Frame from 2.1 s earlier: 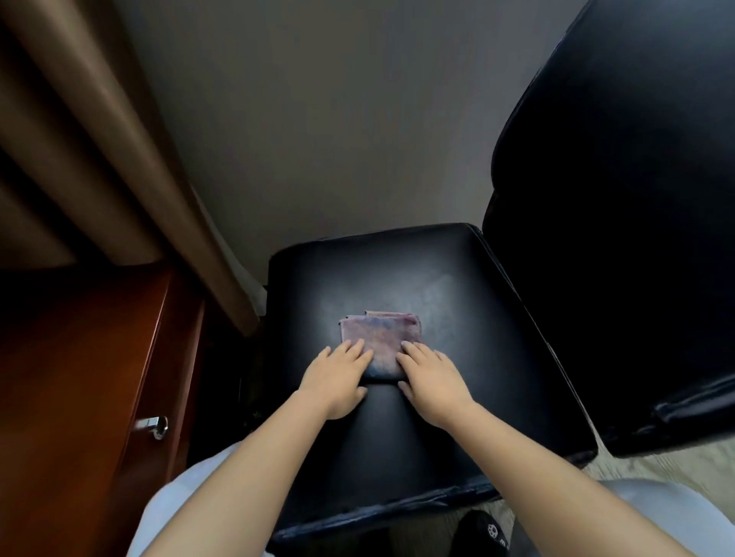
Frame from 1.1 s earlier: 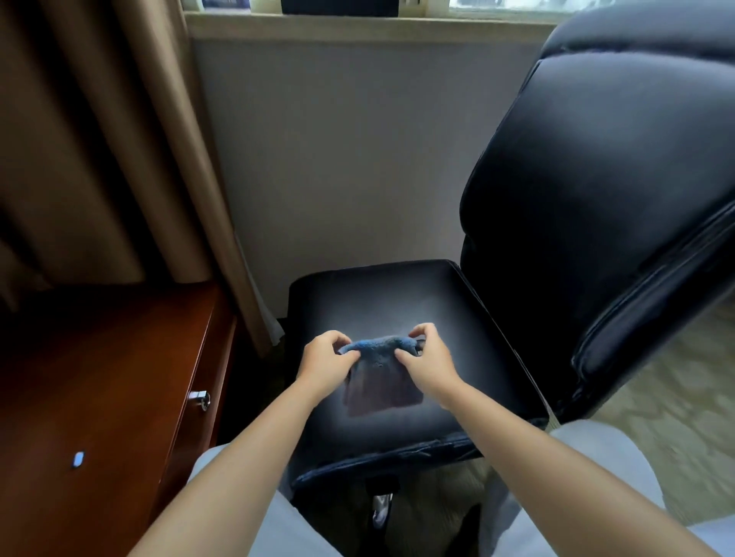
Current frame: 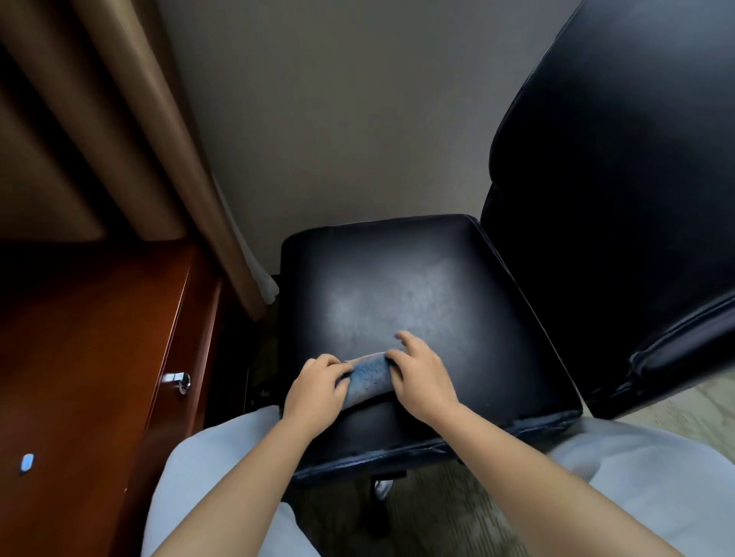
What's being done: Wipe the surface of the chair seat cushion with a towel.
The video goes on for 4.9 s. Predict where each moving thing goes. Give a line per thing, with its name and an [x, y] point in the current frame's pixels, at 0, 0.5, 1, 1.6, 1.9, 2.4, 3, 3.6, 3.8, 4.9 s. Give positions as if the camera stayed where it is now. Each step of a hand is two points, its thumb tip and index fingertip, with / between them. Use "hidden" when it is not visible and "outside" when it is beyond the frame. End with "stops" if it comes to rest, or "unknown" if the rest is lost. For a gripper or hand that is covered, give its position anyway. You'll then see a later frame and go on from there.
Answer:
small blue and pink towel: [369, 377] [361, 382] [386, 401] [423, 444] [401, 509] [403, 530] [401, 548] [400, 542] outside [398, 530]
black leather swivel chair: [471, 299] [471, 299] [462, 308] [469, 310] stops
left hand: [346, 371]/[354, 359] [324, 385]/[317, 358] [330, 458]/[351, 403] [360, 467]/[376, 427] [364, 474]/[378, 433] [364, 472]/[375, 439] [363, 472]/[374, 438] [362, 474]/[374, 438] stops
right hand: [393, 365]/[389, 355] [378, 408]/[384, 391] [391, 419]/[388, 402] [424, 474]/[415, 433] [399, 552]/[391, 507] outside/[411, 547] outside/[384, 515] outside/[390, 542] outside/[390, 531] outside/[402, 544]

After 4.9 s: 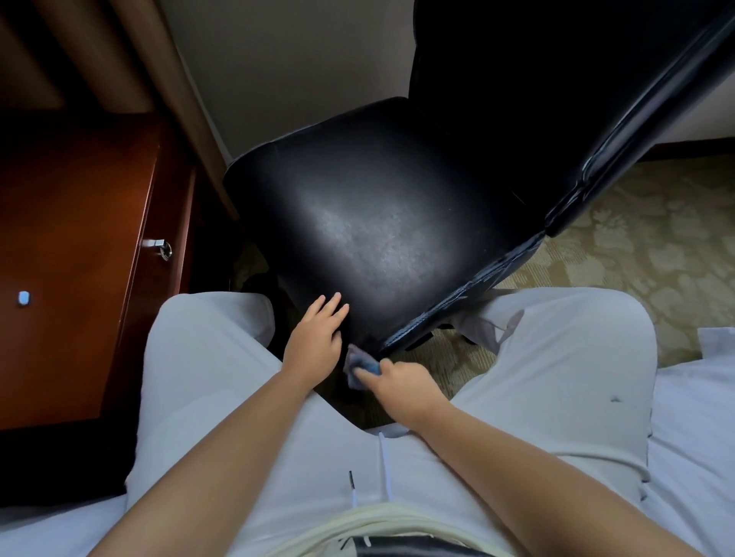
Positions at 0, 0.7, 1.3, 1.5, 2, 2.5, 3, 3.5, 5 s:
small blue and pink towel: [362, 365] [372, 341] [372, 348] [375, 347] [388, 329] [373, 330] [375, 330] [381, 326] [376, 331]
left hand: [336, 323]/[346, 295] [358, 371]/[350, 299] [366, 360]/[347, 297] [357, 361]/[342, 295] [359, 353]/[340, 290] [353, 351]/[341, 291] [351, 353]/[340, 291] [350, 352]/[340, 290] [357, 349]/[352, 296]
right hand: [384, 402]/[364, 375] [371, 380]/[368, 348] [382, 392]/[375, 359] [389, 394]/[378, 360] [388, 349]/[384, 314] [372, 367]/[369, 336] [376, 352]/[368, 323] [382, 338]/[379, 311] [378, 343]/[373, 317]

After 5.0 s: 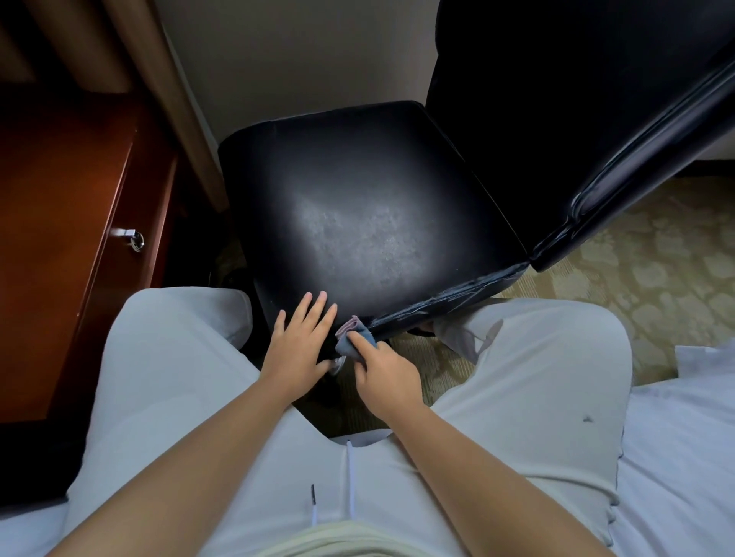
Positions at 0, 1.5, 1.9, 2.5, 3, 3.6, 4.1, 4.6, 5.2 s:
small blue and pink towel: [354, 338] [367, 331] [361, 332] [364, 333] [375, 328] [372, 327] [377, 322] [365, 321] [377, 318]
left hand: [334, 355]/[332, 300] [329, 353]/[330, 297] [330, 352]/[331, 297] [319, 348]/[324, 295] [323, 345]/[319, 292] [320, 348]/[322, 299] [284, 371]/[316, 316] [296, 366]/[315, 313] [301, 367]/[317, 314]
right hand: [355, 350]/[352, 323] [361, 348]/[365, 315] [361, 350]/[362, 316] [363, 352]/[365, 316] [372, 344]/[377, 310] [368, 345]/[373, 309] [371, 339]/[375, 304] [365, 336]/[369, 300] [372, 335]/[385, 297]

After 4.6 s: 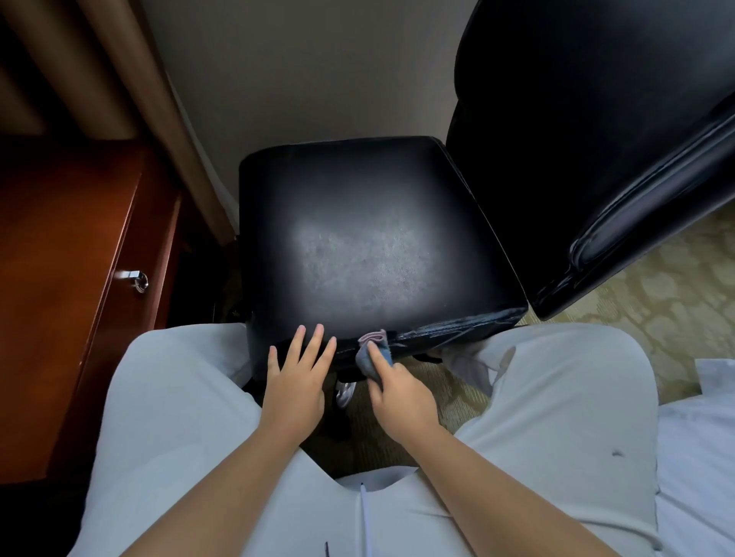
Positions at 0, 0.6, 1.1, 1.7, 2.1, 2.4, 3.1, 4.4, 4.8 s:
small blue and pink towel: [373, 354] [385, 350] [394, 348] [387, 359] [385, 366] [388, 364] [342, 374] [397, 351] [396, 353]
left hand: [304, 404]/[322, 347] [309, 404]/[324, 348] [316, 402]/[323, 347] [316, 397]/[324, 343] [317, 394]/[325, 341] [321, 385]/[329, 335] [299, 387]/[292, 323] [303, 400]/[342, 352] [307, 395]/[344, 335]
right hand: [374, 370]/[377, 332] [382, 368]/[393, 328] [389, 370]/[400, 327] [385, 381]/[397, 338] [377, 384]/[398, 341] [379, 381]/[399, 340] [341, 393]/[344, 344] [394, 369]/[402, 328] [395, 372]/[402, 330]

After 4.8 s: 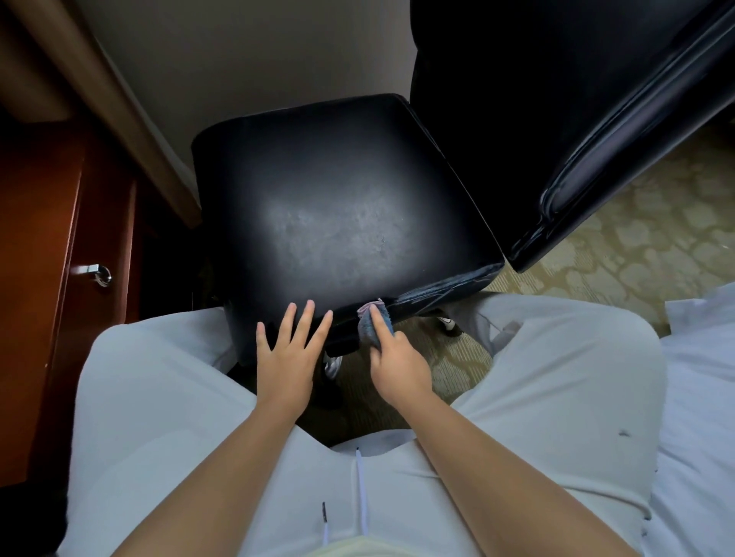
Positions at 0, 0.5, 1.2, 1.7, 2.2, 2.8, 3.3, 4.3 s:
small blue and pink towel: [373, 324] [377, 322] [377, 316] [371, 324] [385, 319] [395, 313] [405, 326] [388, 326]
left hand: [290, 372]/[320, 311] [288, 382]/[311, 323] [295, 380]/[317, 322] stops
right hand: [374, 343]/[378, 301] [375, 342]/[382, 301] [372, 334]/[382, 295] [372, 340]/[382, 300] [381, 336]/[394, 296] [391, 331]/[401, 292] [393, 339]/[420, 307] [384, 328]/[412, 303]

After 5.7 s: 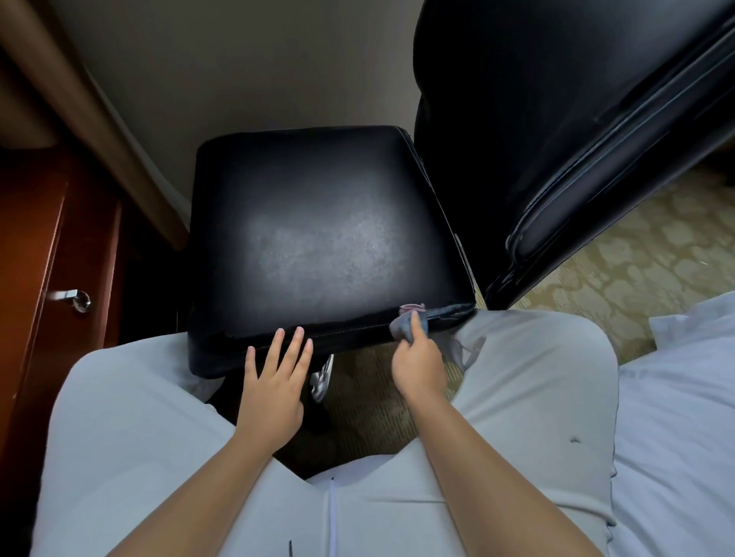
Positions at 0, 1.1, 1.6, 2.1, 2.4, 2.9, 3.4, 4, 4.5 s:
small blue and pink towel: [408, 324] [380, 338] [381, 347] [382, 349] [374, 354] [384, 362] [389, 359] [359, 348] [363, 362]
left hand: [283, 408]/[300, 347] [280, 375]/[266, 321] [291, 407]/[301, 346] [289, 386]/[295, 327] stops
right hand: [407, 337]/[414, 305] [379, 358]/[387, 317] [373, 364]/[392, 326] [374, 367]/[392, 328] [367, 375]/[386, 335] [374, 373]/[404, 341] [380, 364]/[418, 340] [353, 370]/[366, 326] [366, 397]/[365, 342]

